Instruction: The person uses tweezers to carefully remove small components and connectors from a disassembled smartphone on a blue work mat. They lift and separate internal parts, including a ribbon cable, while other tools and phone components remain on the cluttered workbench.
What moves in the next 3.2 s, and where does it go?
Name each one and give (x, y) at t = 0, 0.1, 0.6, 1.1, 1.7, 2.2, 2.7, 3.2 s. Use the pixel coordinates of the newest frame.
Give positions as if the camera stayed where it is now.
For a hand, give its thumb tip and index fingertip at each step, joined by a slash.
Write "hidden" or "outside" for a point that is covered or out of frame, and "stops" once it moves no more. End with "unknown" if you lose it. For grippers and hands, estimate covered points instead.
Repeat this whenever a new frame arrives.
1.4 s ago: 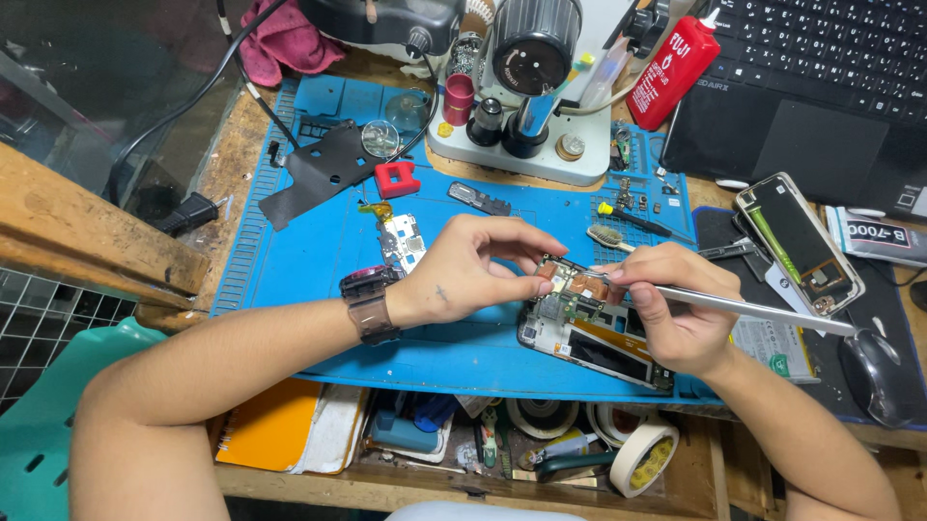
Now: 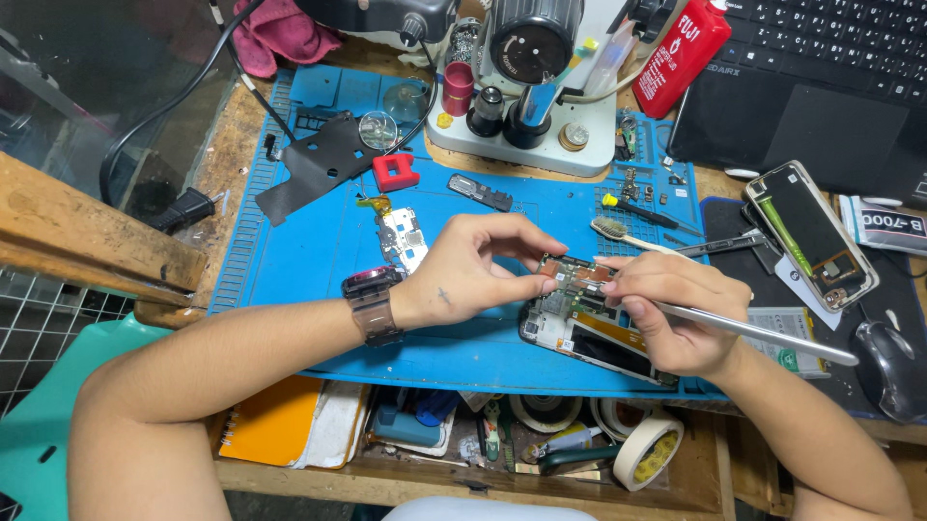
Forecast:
copper-shielded phone circuit board: (579, 281) (579, 281) (578, 286) (562, 235) (559, 234) (562, 268) (557, 262) (544, 252)
long metal tweezers: (731, 326) (730, 333) (735, 333) (656, 273) (628, 279) (628, 279) (628, 279) hidden
white toothbrush: (662, 250) (662, 250) (662, 250) (662, 250) (683, 215) (622, 283) (626, 290) (639, 292)
left hand: (546, 288)/(559, 252) (544, 287)/(558, 252) (547, 291)/(558, 258) (529, 242)/(531, 209) (536, 258)/(556, 217) (550, 278)/(561, 261) (548, 270)/(553, 254) (531, 261)/(535, 248)
right hand: (623, 291)/(615, 285) (621, 294)/(613, 288) (619, 299)/(611, 296) (637, 287)/(657, 280) (681, 219)/(688, 210) (623, 280)/(647, 277) (624, 282)/(666, 285) (630, 266)/(655, 262)

